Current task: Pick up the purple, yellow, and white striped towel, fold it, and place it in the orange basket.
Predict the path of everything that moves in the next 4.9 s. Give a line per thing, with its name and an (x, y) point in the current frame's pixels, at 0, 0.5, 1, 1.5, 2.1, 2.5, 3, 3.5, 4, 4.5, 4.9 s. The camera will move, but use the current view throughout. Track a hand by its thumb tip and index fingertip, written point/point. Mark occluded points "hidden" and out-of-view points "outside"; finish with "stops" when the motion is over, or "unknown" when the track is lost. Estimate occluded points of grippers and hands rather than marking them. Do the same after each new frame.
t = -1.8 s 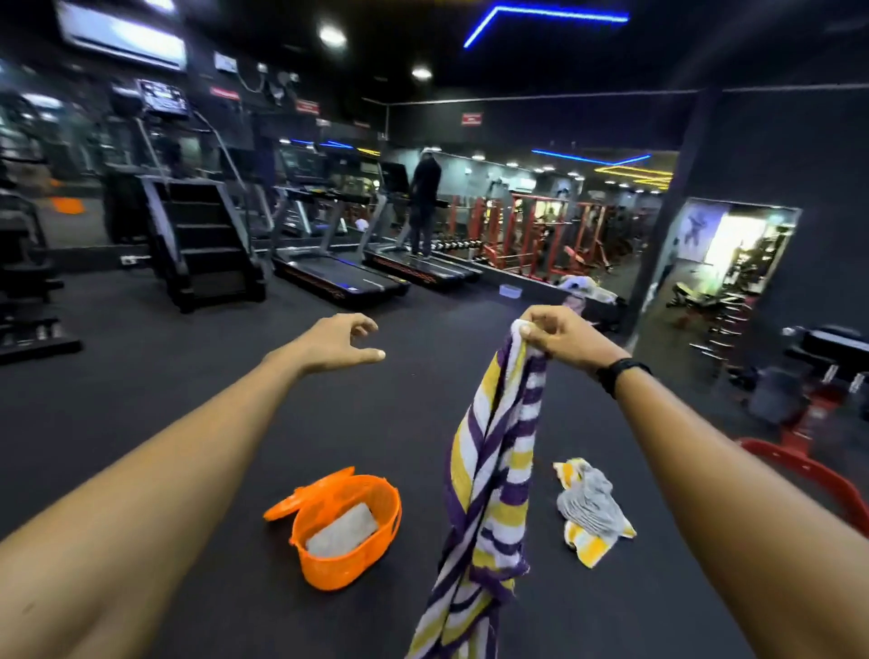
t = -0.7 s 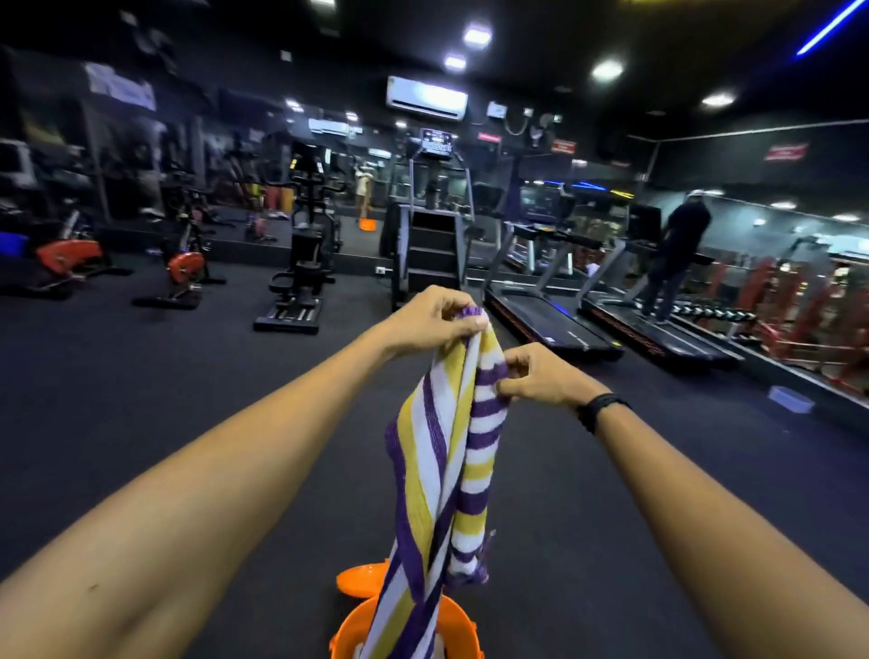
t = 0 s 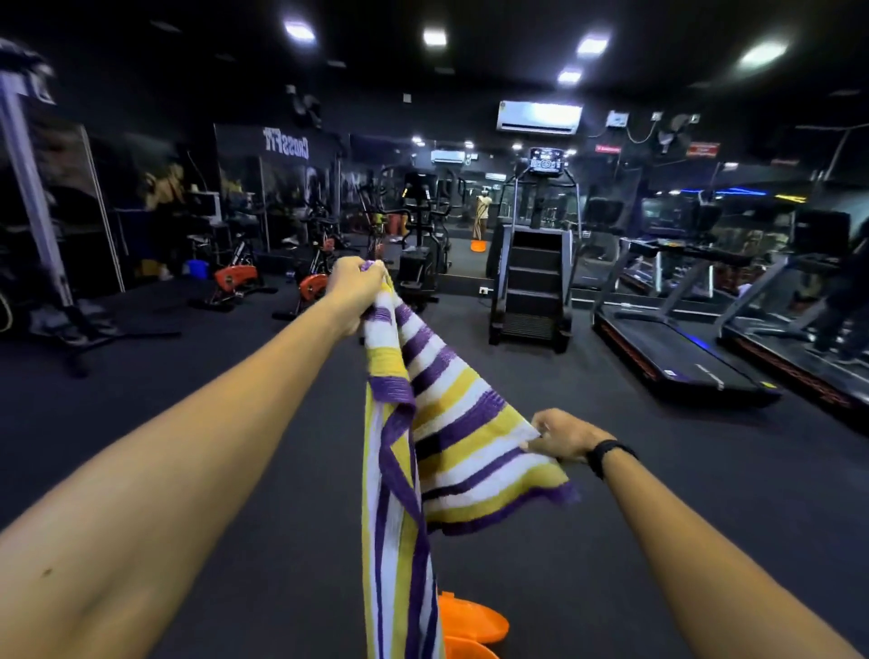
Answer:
purple, yellow and white striped towel: (424, 455) (396, 491) (403, 460) (429, 482) (411, 477) (401, 465) (408, 478) (411, 476) (439, 478) (448, 485) (439, 530)
left hand: (384, 270)/(384, 282) (368, 295)/(372, 293) (381, 328)/(379, 332) (347, 346)/(346, 346) (356, 318)/(356, 331) (349, 313)/(347, 308) (344, 320)/(343, 315) (346, 315)/(342, 313) (382, 327)/(373, 329) (393, 301)/(383, 299) (404, 395)/(392, 389)
right hand: (515, 436)/(530, 435) (412, 340)/(412, 333) (464, 362)/(465, 360) (500, 361)/(519, 380) (511, 422)/(523, 426) (514, 417)/(504, 414) (503, 385)/(519, 400) (518, 367)/(534, 376) (555, 340)/(562, 347) (566, 330)/(571, 333) (540, 414)/(551, 413)

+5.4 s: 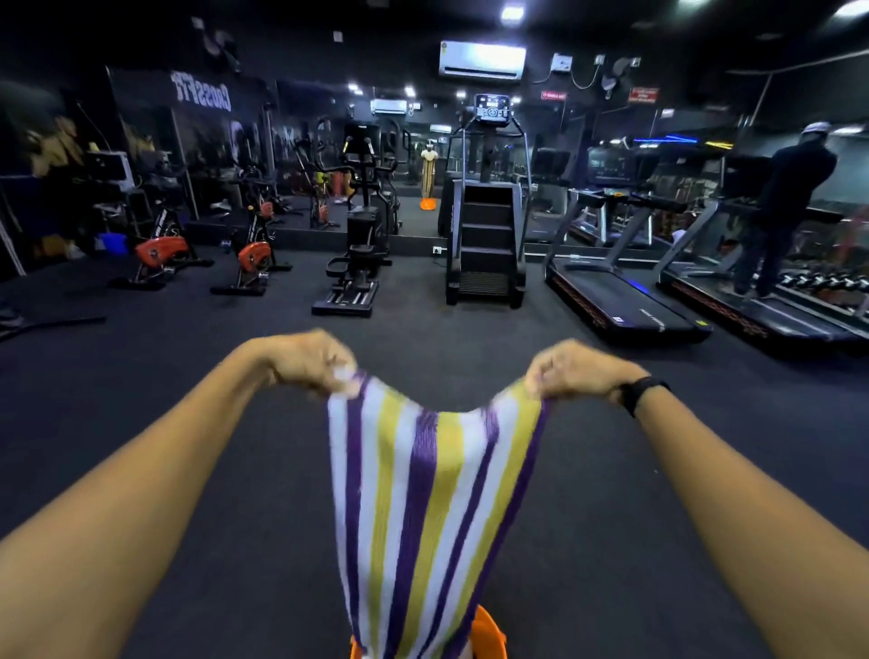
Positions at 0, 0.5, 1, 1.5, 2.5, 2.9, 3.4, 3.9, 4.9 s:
purple, yellow and white striped towel: (421, 516) (417, 449) (427, 502) (411, 505) (406, 456) (414, 433) (417, 451) (425, 362) (433, 424)
left hand: (363, 362)/(354, 356) (361, 306)/(358, 313) (379, 373)/(383, 380) (371, 377)/(369, 373) (338, 323)/(337, 311) (347, 318)/(339, 305) (347, 336)/(320, 321) (373, 390)/(373, 364) (351, 372)/(337, 327)
right hand: (524, 363)/(531, 356) (511, 339)/(496, 335) (524, 383)/(505, 376) (505, 392)/(486, 379) (494, 340)/(489, 333) (504, 330)/(501, 325) (513, 353)/(539, 339) (505, 374)/(500, 363) (495, 384)/(508, 325)

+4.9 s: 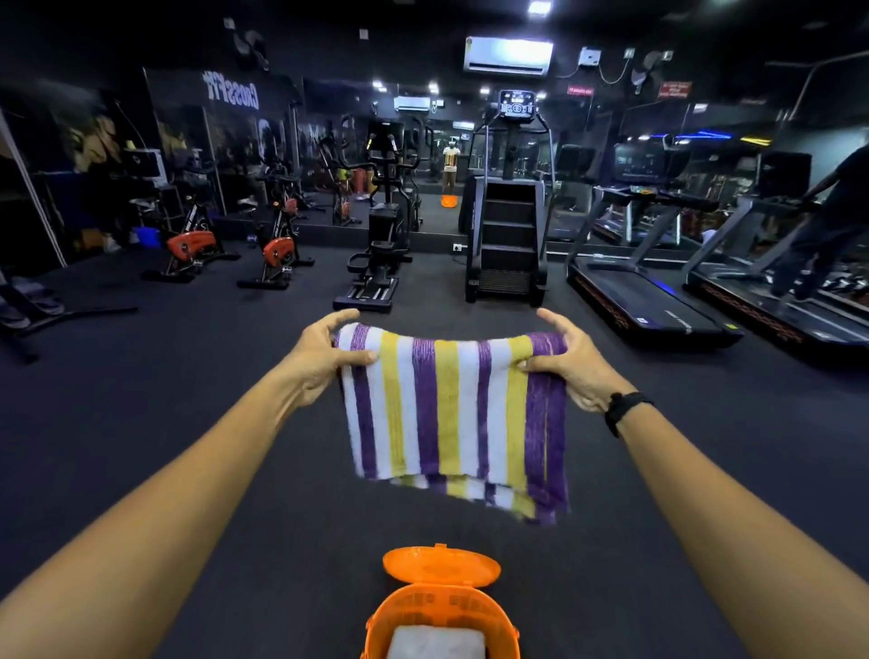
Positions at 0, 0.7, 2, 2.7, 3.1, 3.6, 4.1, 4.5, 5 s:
purple, yellow and white striped towel: (455, 414) (445, 410) (456, 409) (450, 363) (488, 394) (537, 490) (511, 538) (437, 605) (437, 605)
left hand: (376, 361)/(363, 317) (371, 345)/(372, 323) (451, 356)/(457, 354) (367, 338)/(373, 346) (386, 367)/(376, 363) (407, 449)/(399, 438) (391, 474)/(386, 471) (388, 544)/(384, 540) (403, 515)/(399, 508)
right hand: (518, 377)/(532, 319) (523, 373)/(533, 355) (478, 366)/(493, 331) (526, 341)/(523, 329) (505, 349)/(514, 345) (533, 449)/(546, 444) (501, 514)/(513, 507) (487, 603)/(492, 582) (474, 528)/(484, 510)

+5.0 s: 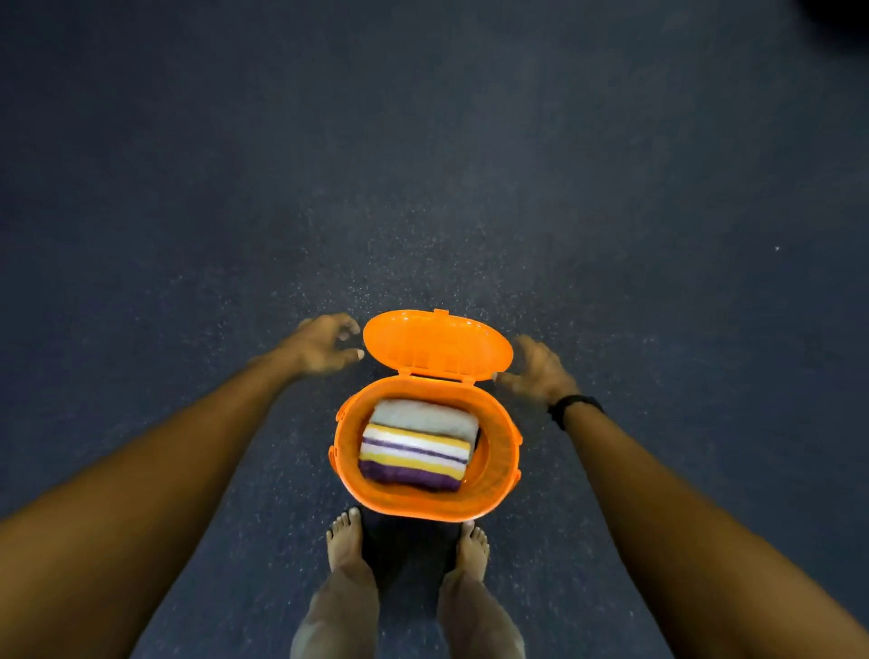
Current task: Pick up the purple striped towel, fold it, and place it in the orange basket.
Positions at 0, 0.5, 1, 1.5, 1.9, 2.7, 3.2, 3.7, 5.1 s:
left hand: (362, 353)/(358, 330) outside unknown
right hand: (494, 376)/(516, 338) outside unknown

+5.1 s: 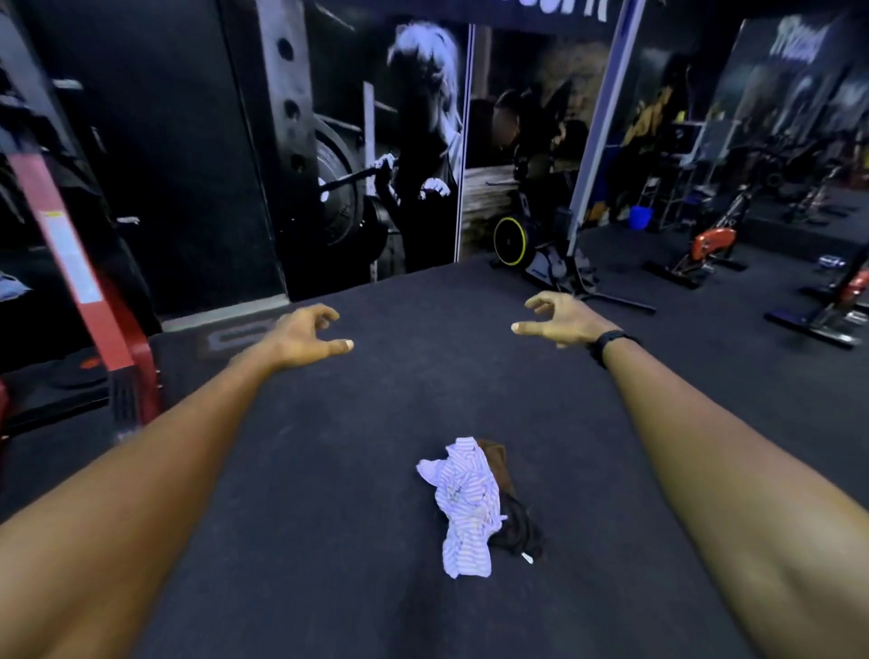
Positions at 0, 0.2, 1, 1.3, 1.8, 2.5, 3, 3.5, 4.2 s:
light purple striped towel: (464, 503) (464, 503) (464, 503) (464, 503) (465, 494) (467, 434) (508, 321) (571, 269) outside
left hand: (356, 346)/(340, 323) (387, 329)/(373, 312) (433, 386)/(432, 380) (428, 431)/(428, 426) (426, 478)/(424, 473) (452, 391)/(450, 383) (480, 264)/(476, 251) (511, 186)/(513, 164) outside
right hand: (510, 323)/(524, 306) (513, 316)/(528, 304) (486, 410)/(496, 407) (473, 455)/(479, 453) (464, 494)/(471, 480) (504, 393)/(504, 392) (556, 251)/(557, 258) (657, 144)/(652, 164) unknown

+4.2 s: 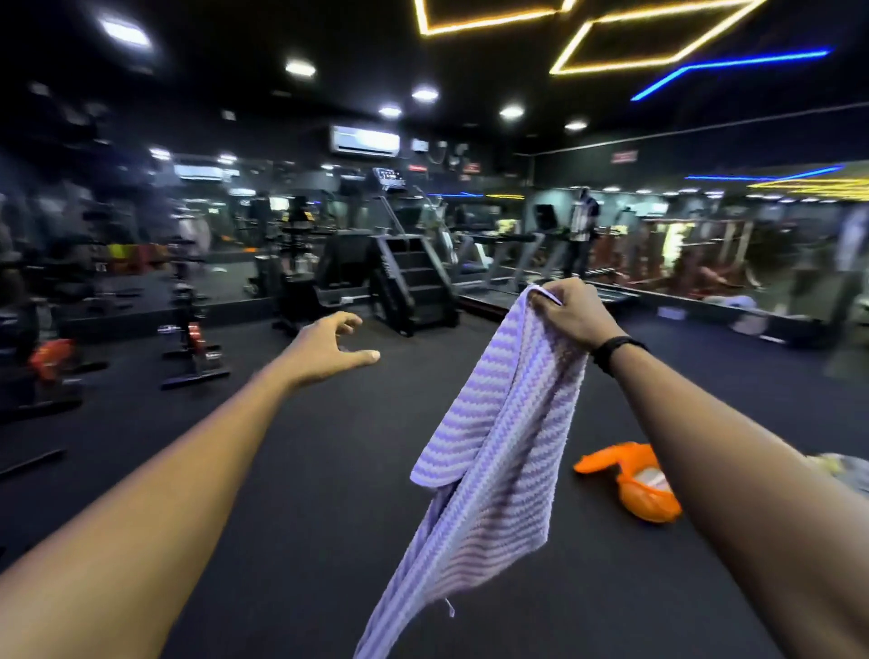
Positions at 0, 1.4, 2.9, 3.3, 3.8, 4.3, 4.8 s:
light purple striped towel: (496, 455) outside (820, 322) (763, 317) (731, 310) stops
left hand: (396, 359)/(378, 329) outside/(847, 303) (783, 270)/(768, 267) (758, 271)/(749, 275) (723, 244)/(722, 250) (712, 249)/(721, 246) (713, 250)/(708, 246)
right hand: (551, 298)/(573, 316) outside (810, 259)/(829, 265) (756, 262)/(766, 268) (750, 294)/(749, 294) (743, 273)/(745, 271) (746, 278)/(744, 283)

